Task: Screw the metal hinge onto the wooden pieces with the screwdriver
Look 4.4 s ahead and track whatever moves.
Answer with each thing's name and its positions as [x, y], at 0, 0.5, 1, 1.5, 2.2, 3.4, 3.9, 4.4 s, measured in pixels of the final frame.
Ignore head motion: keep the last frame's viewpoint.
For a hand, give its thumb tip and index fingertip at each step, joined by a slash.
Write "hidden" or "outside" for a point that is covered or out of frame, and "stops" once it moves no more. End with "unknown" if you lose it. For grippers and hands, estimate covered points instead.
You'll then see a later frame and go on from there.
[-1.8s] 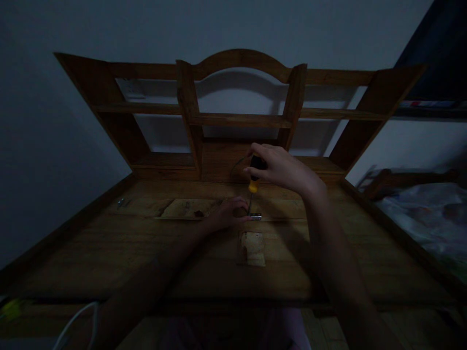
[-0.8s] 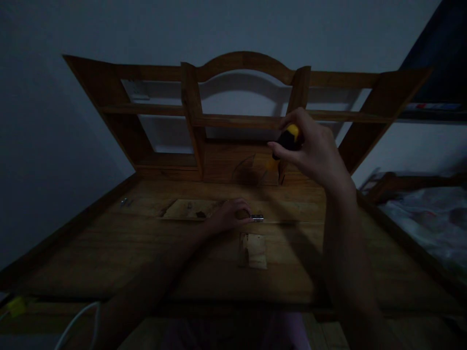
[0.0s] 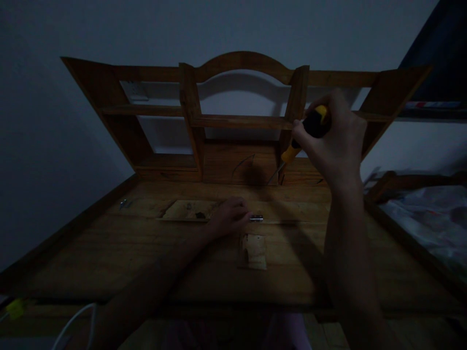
black and yellow screwdriver: [296, 146] [300, 146] [300, 147] [298, 149] [312, 147] [334, 141] [359, 139] [339, 146]
left hand: [251, 215]/[248, 218] [254, 222]/[256, 219] [255, 222]/[259, 220] [257, 223]/[265, 220] [261, 222]/[258, 216] unknown
right hand: [299, 123]/[305, 114] [303, 120]/[309, 112] [304, 121]/[309, 112] [303, 124]/[304, 113] [317, 121]/[318, 111] [338, 118]/[351, 98] [377, 110]/[385, 91] [340, 120]/[351, 102]

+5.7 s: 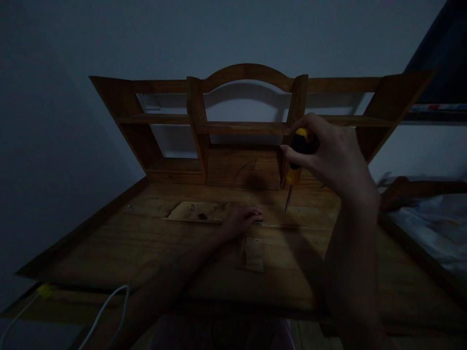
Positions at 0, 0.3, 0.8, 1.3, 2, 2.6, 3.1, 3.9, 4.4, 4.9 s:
black and yellow screwdriver: [295, 169] [295, 169] [294, 170] [279, 175] [266, 181] stops
right hand: [288, 148]/[289, 136] [286, 150]/[288, 137] [286, 150]/[287, 136] [272, 160]/[274, 154] [259, 166]/[259, 158] [254, 166]/[256, 154] [256, 166]/[257, 155] [263, 167]/[258, 153] stops

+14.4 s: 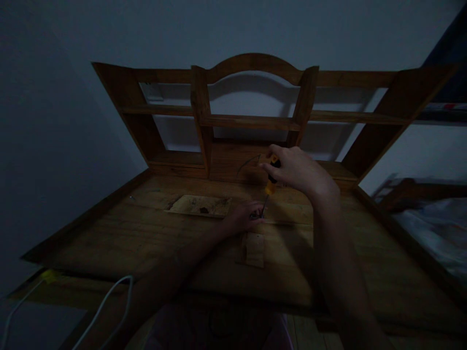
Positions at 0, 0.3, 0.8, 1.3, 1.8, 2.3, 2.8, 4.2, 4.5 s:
right hand: [264, 165]/[268, 159] [267, 168]/[263, 159] [263, 166]/[266, 159] [261, 166]/[264, 160] [263, 167]/[259, 156] [260, 167]/[259, 157] [262, 169]/[260, 161] [265, 170]/[269, 161] [266, 167]/[265, 159]

